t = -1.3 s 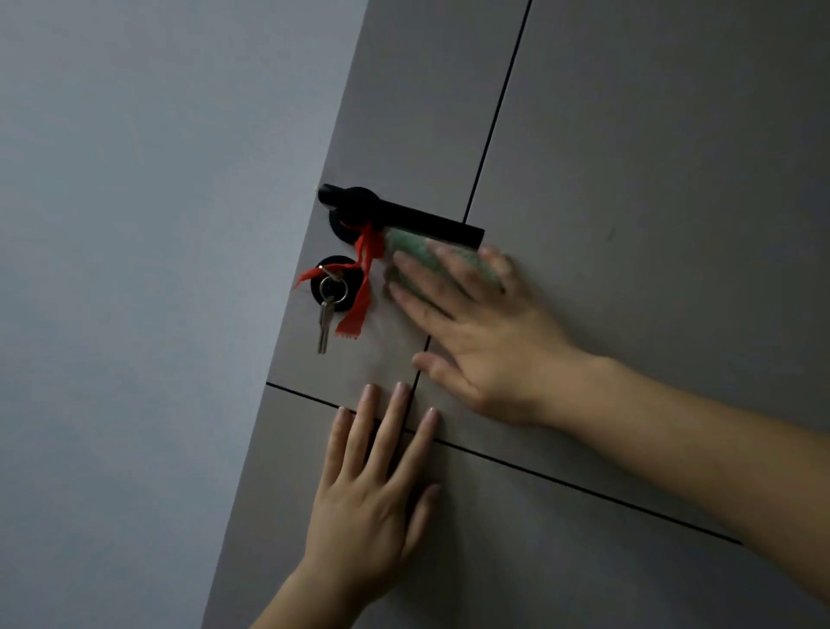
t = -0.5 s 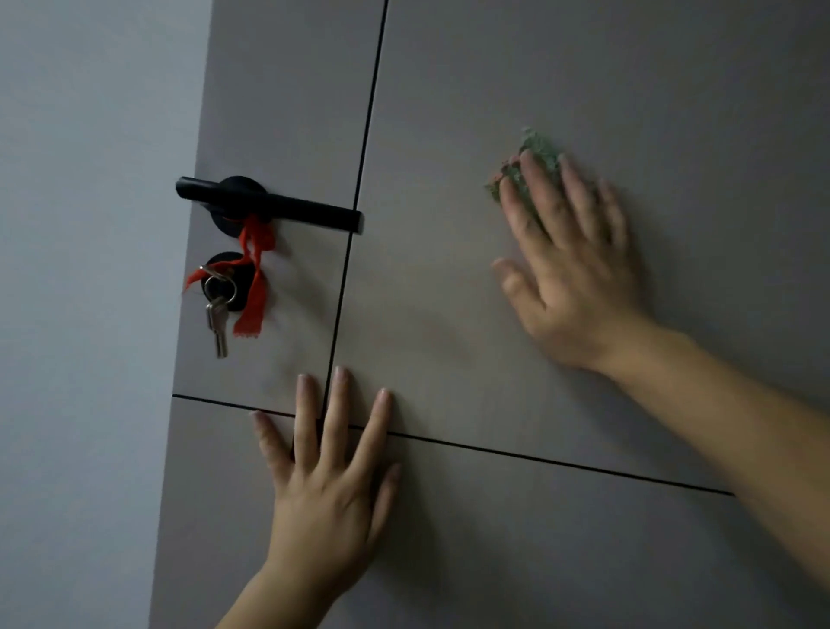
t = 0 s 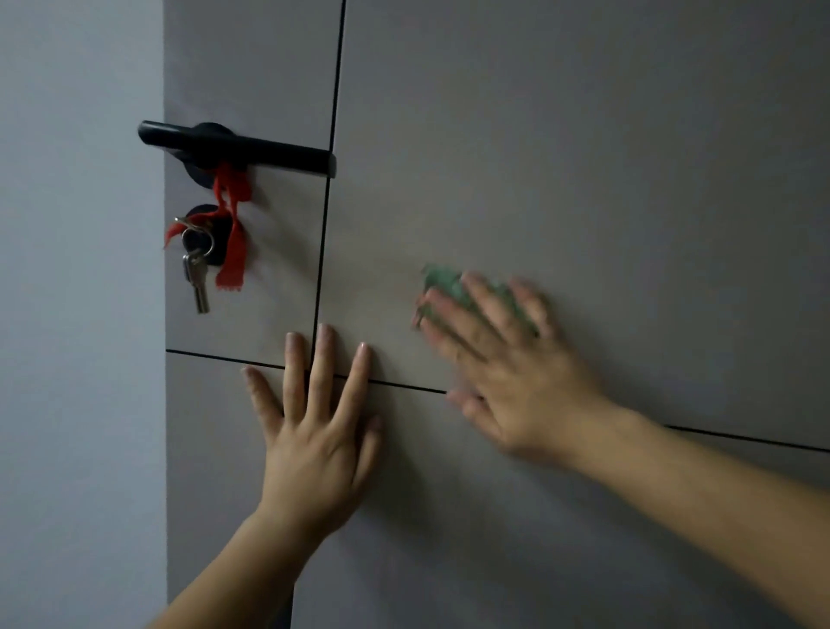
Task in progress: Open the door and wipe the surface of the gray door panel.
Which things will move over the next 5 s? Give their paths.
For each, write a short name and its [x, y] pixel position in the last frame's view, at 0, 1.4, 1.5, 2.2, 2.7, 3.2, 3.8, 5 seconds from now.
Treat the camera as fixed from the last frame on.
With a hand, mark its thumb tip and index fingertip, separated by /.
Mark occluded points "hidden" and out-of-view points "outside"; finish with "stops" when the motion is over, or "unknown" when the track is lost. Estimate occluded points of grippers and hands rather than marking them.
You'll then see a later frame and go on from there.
small green cleaning cloth: [464, 302] [721, 415] [809, 366] [736, 136] [808, 168] [531, 323] [778, 367] [820, 484]
left hand: [372, 413]/[357, 343] [619, 466]/[650, 391] [625, 460]/[651, 388] [628, 462]/[653, 389] [625, 470]/[644, 393] [510, 481]/[499, 408] [630, 483]/[640, 405] [687, 522]/[708, 443]
right hand: [452, 380]/[436, 302] [678, 479]/[692, 407] [751, 430]/[784, 360] [687, 224]/[698, 137] [748, 257]/[773, 169] [533, 393]/[506, 327] [710, 434]/[744, 365] [751, 533]/[792, 475]

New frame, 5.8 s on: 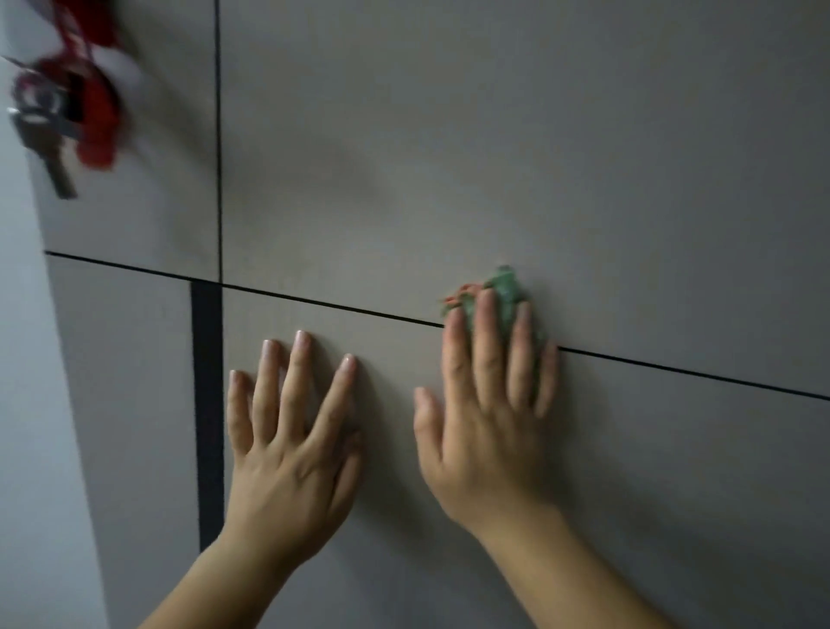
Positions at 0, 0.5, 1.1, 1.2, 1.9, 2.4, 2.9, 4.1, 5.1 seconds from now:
small green cleaning cloth: [490, 309] [278, 310] [143, 278] [199, 304] [237, 335] [304, 345] [336, 314] [173, 450] [335, 529]
left hand: [352, 433]/[339, 353] [260, 451]/[225, 380] [261, 458]/[214, 394] [261, 459]/[214, 397] [267, 483]/[217, 424] [314, 539]/[261, 482] [339, 546]/[278, 492] [268, 561]/[209, 519] [287, 582]/[228, 537]
right hand: [425, 384]/[466, 306] [283, 396]/[252, 320] [173, 358]/[136, 290] [225, 376]/[183, 314] [266, 388]/[218, 346] [326, 422]/[278, 356] [337, 392]/[301, 312] [191, 532]/[143, 464] [372, 580]/[324, 540]

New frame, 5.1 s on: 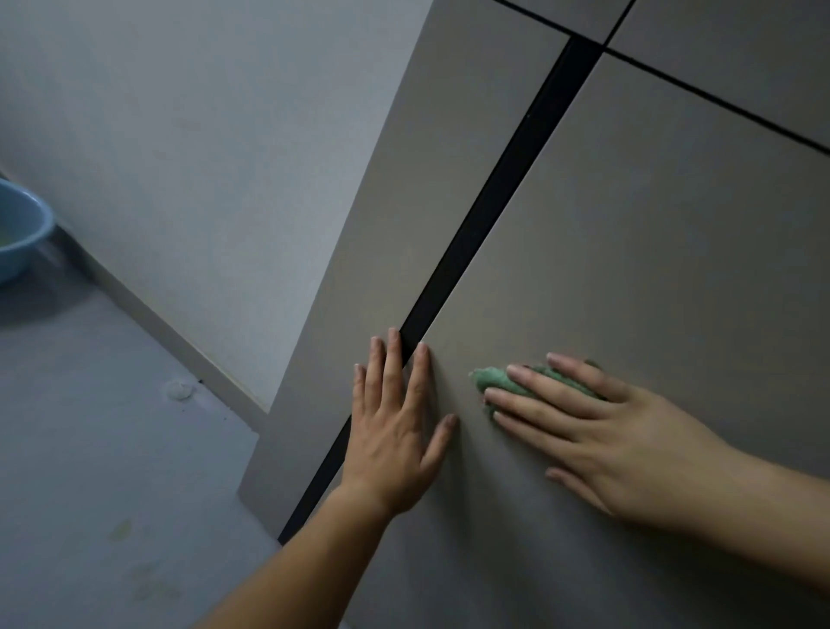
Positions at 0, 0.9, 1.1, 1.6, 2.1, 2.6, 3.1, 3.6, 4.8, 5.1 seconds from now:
small green cleaning cloth: [529, 389] [502, 264] [659, 192] [466, 278] [385, 302] [421, 376] [479, 425] [448, 447] [338, 435] [337, 360]
left hand: [452, 414]/[419, 346] [473, 426]/[425, 347] [479, 426]/[429, 345] [456, 443]/[408, 371] [445, 460]/[398, 393] [420, 471]/[378, 410] [527, 493]/[494, 422] [491, 496]/[450, 432] [369, 447]/[329, 414] [365, 383]/[335, 346]
right hand: [551, 454]/[511, 394] [492, 336]/[472, 260] [604, 292]/[623, 196] [449, 354]/[435, 278] [378, 368]/[361, 304] [415, 450]/[402, 377] [523, 460]/[508, 366] [495, 455]/[488, 384] [437, 460]/[423, 396] [424, 453]/[411, 390]

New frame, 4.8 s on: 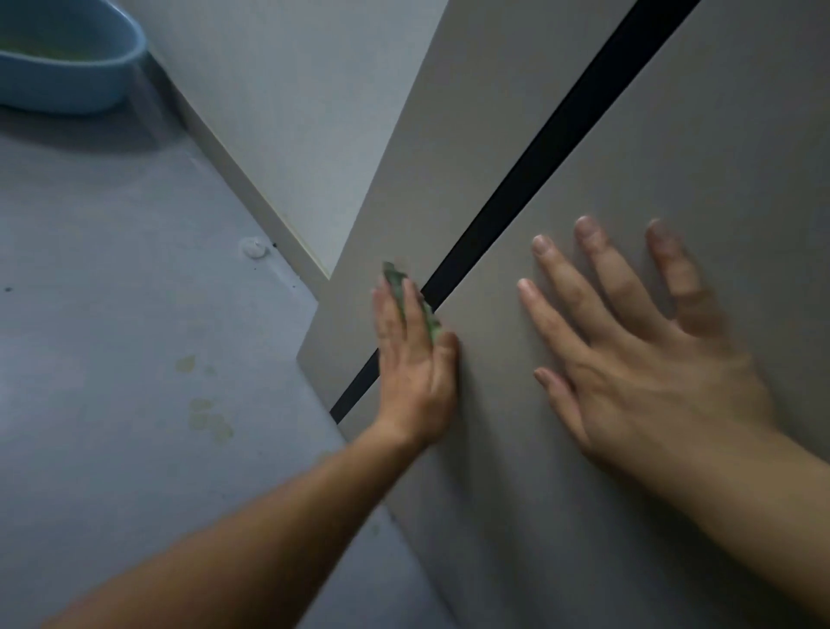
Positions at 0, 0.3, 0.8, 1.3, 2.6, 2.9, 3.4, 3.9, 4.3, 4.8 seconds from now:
small green cleaning cloth: [410, 303] [424, 201] [417, 267] [348, 314] [349, 361] [467, 405] [577, 369] [815, 206] [553, 363] [420, 451]
left hand: [446, 326]/[402, 277] [456, 238]/[424, 183] [454, 298]/[420, 249] [386, 326]/[353, 291] [381, 365]/[344, 339] [519, 448]/[470, 383] [629, 444]/[591, 351] [818, 330]/outside [607, 430]/[570, 347] [465, 465]/[423, 426]
right hand: [547, 352]/[546, 257] [528, 339]/[529, 245] [490, 317]/[482, 223] [456, 331]/[453, 256] [552, 400]/[538, 307] [618, 459]/[616, 361] [711, 521]/[725, 416] [747, 546]/[753, 438] [728, 549]/[740, 444] [579, 475]/[576, 390]

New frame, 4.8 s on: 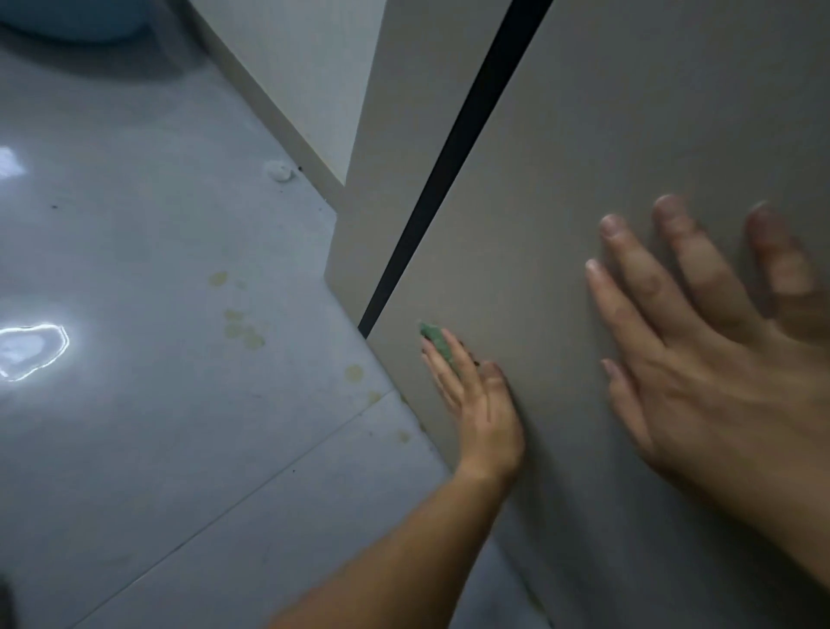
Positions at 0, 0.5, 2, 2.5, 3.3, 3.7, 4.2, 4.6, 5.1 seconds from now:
small green cleaning cloth: [442, 346] [388, 353] hidden hidden hidden hidden hidden hidden hidden
left hand: [491, 360]/[445, 322] [418, 355]/[386, 341] unknown
right hand: [618, 342]/[618, 238] [580, 357]/[580, 256] unknown

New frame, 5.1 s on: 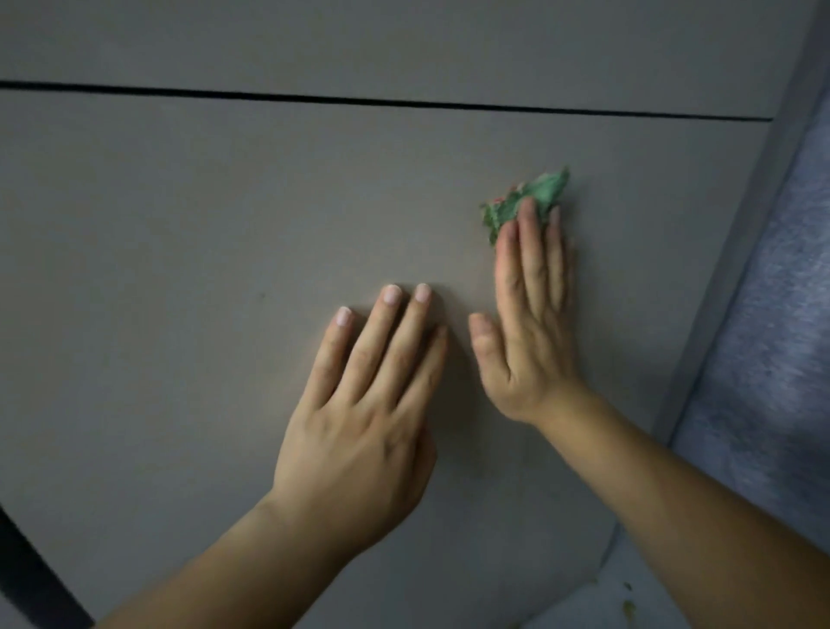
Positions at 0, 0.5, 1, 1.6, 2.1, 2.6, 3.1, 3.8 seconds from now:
small green cleaning cloth: [524, 209] [653, 240] [646, 305] [620, 380] [597, 395] [665, 408] [637, 422] [466, 394]
left hand: [410, 418]/[427, 319] [464, 424]/[480, 336] [489, 430]/[501, 348] [496, 457]/[509, 382] [493, 463]/[511, 393] [492, 466]/[511, 395] [473, 488]/[496, 417] [349, 526]/[354, 431]
right hand: [480, 297]/[515, 218] [590, 293]/[635, 251] [591, 349]/[628, 308] [560, 427]/[597, 386] [552, 429]/[592, 397] [623, 415]/[655, 408] [587, 435]/[624, 427] [431, 461]/[452, 393]

